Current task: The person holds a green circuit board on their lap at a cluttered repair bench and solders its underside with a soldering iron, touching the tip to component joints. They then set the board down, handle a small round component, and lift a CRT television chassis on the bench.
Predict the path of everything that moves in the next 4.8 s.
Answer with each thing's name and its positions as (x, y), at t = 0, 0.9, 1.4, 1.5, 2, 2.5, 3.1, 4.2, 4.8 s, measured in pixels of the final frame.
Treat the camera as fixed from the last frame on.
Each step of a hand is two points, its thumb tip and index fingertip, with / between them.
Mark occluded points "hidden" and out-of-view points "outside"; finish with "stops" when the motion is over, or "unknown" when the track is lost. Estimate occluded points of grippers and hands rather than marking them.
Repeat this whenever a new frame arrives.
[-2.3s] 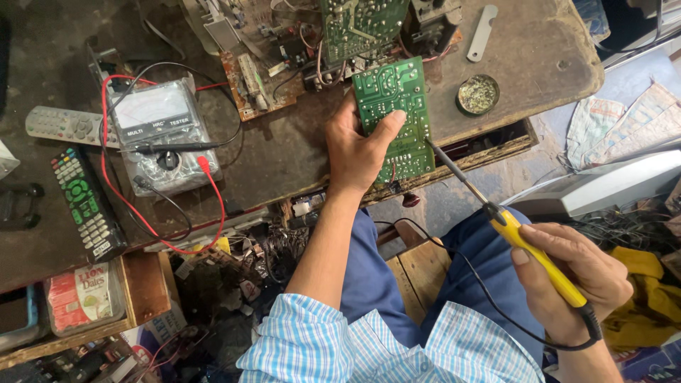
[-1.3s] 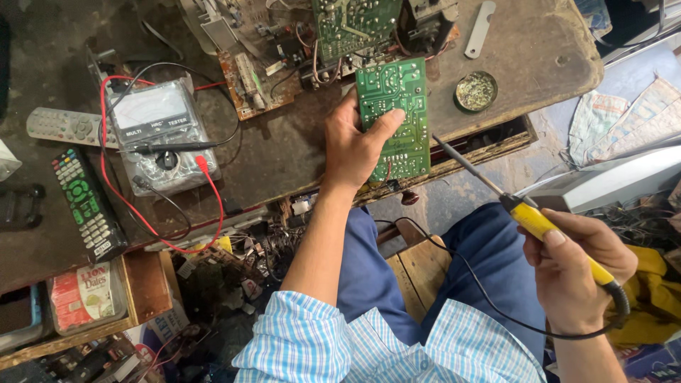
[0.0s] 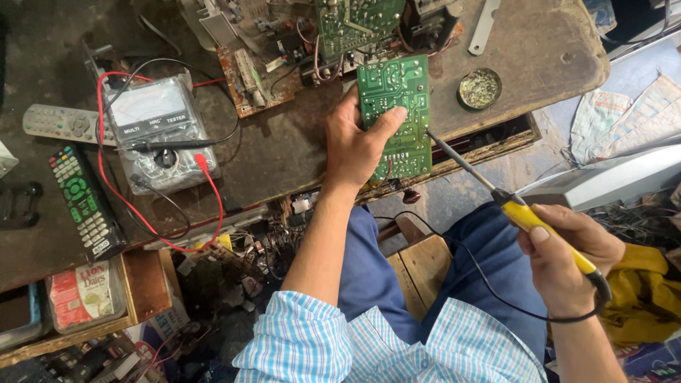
yellow soldering iron: (521, 215) (520, 208) (515, 236) (511, 234) (505, 230) (497, 236) (498, 235) (517, 237) (504, 231)
right hand: (539, 228)/(537, 215) (548, 223)/(538, 210) (521, 255)/(536, 237) (515, 252)/(528, 234) (508, 249)/(521, 229) (496, 262)/(510, 238) (500, 258)/(512, 235) (524, 254)/(539, 235) (512, 252)/(524, 232)

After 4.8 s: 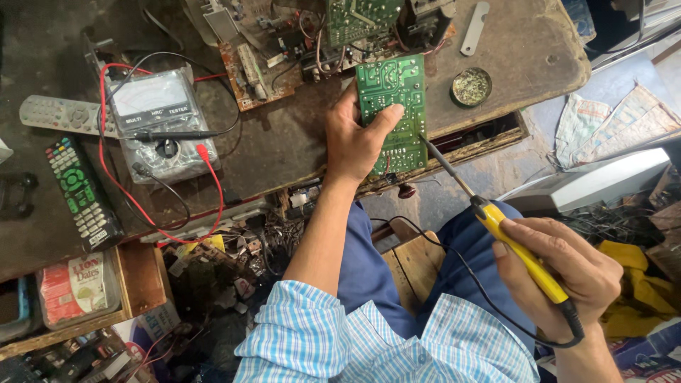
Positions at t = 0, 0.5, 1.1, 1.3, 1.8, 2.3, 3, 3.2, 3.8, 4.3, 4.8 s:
yellow soldering iron: (495, 220) (497, 219) (492, 219) (491, 219) (622, 178) (515, 226) hidden hidden hidden hidden hidden
small round flux tin: (470, 87) (470, 87) (470, 87) (470, 87) (470, 87) (470, 87) (470, 87) (470, 87) (470, 103) (453, 224) (442, 219)
left hand: (396, 105)/(394, 85) (397, 106)/(394, 84) (396, 106)/(394, 85) (396, 105)/(393, 86) (393, 102)/(392, 87) (395, 94)/(396, 84) (337, 137)/(324, 119) (331, 145)/(321, 124) (382, 234)/(377, 212) (443, 244)/(437, 189) (433, 235)/(426, 183)
right hand: (503, 240)/(513, 220) (506, 239)/(515, 219) (501, 240)/(510, 218) (498, 238)/(508, 218) (662, 246)/(660, 217) (505, 240)/(500, 224) (376, 165)/(368, 152) (419, 195)/(413, 180) (450, 118)/(491, 52) (457, 255)/(458, 179) (443, 254)/(425, 192)

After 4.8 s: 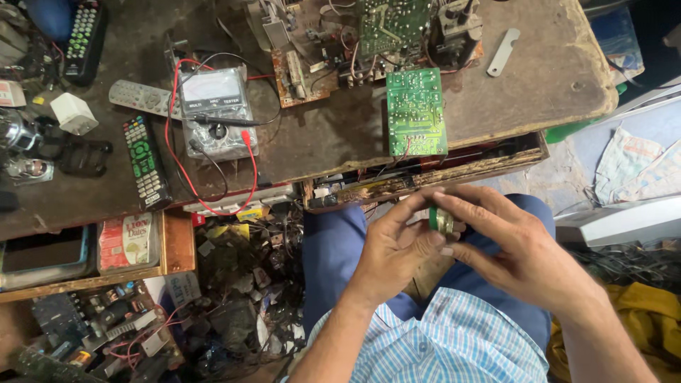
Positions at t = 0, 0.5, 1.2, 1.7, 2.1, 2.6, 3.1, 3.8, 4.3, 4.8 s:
small round flux tin: (448, 221) (459, 213) (447, 217) (423, 223) (394, 232) (345, 189) hidden hidden hidden hidden
green tin lid: (434, 219) (424, 210) (435, 215) (426, 232) (396, 228) (346, 186) hidden hidden hidden hidden
flat metal blade: (503, 52) (503, 52) (503, 52) (503, 52) (503, 52) (503, 52) (501, 69) (463, 164) (433, 173) (431, 171)
analog multimeter with test leads: (217, 113) (217, 113) (217, 113) (217, 113) (217, 113) (217, 113) (217, 113) (216, 106) (145, 49) outside
left hand: (440, 237)/(440, 190) (422, 223)/(425, 187) (445, 240)/(436, 191) (411, 221)/(421, 209) (391, 231)/(388, 217) (340, 193)/(343, 188) (342, 211)/(329, 191) (280, 136)/(200, 94) (194, 105)/(96, 44) (44, 9)/outside
right hand: (448, 256)/(436, 196) (463, 229)/(479, 194) (456, 248)/(462, 192) (432, 253)/(424, 212) (405, 242)/(402, 225) (446, 189)/(444, 178) (491, 112)/(503, 84) (489, 181)/(500, 175) (454, 179)/(462, 177) (445, 183)/(447, 175)

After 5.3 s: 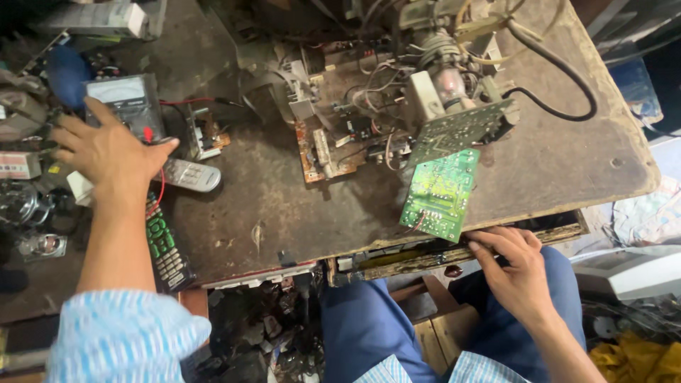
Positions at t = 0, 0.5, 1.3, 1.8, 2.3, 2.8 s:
green circuit board: (439, 194) (439, 194) (487, 209) outside (552, 89) (442, 52)
left hand: (175, 130)/(77, 82) (317, 188)/(294, 172) (451, 244)/(447, 229) (611, 274)/(598, 232) (433, 215)/(426, 209) (440, 221)/(432, 213)
right hand: (477, 248)/(477, 237) (499, 163)/(520, 139) (465, 262)/(492, 207) (674, 183)/(643, 137) unknown

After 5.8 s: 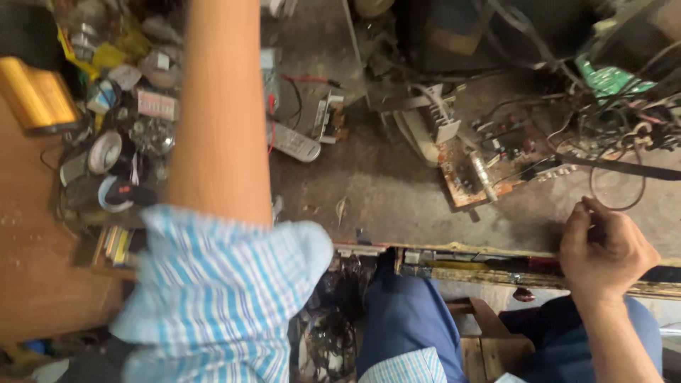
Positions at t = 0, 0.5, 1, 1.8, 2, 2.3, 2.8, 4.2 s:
small brown connector board with bracket: (331, 117) (335, 109) (366, 133) (383, 82) (384, 83) (379, 86) (382, 84) (381, 77)
open CRT television: (553, 37) (553, 37) (553, 37) (553, 37) (553, 37) (553, 37) (553, 37) (553, 9)
right hand: (583, 208)/(587, 209) (588, 206)/(592, 205) (470, 193)/(492, 152) (405, 90)/(407, 59) (410, 90)/(409, 59) (404, 94)/(400, 64) (404, 91)/(406, 63) (393, 86)/(402, 57)

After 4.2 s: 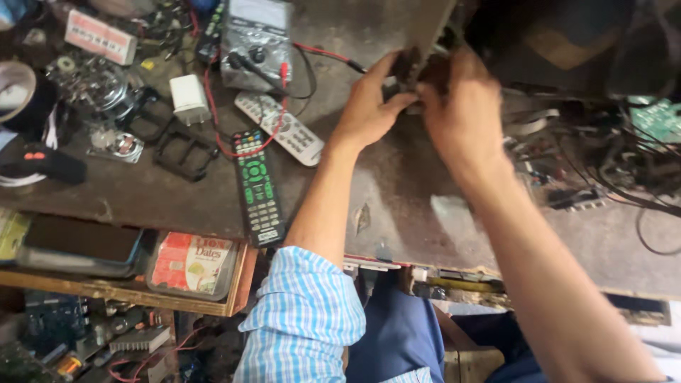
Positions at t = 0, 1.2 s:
right hand: (425, 85)/(444, 56) outside

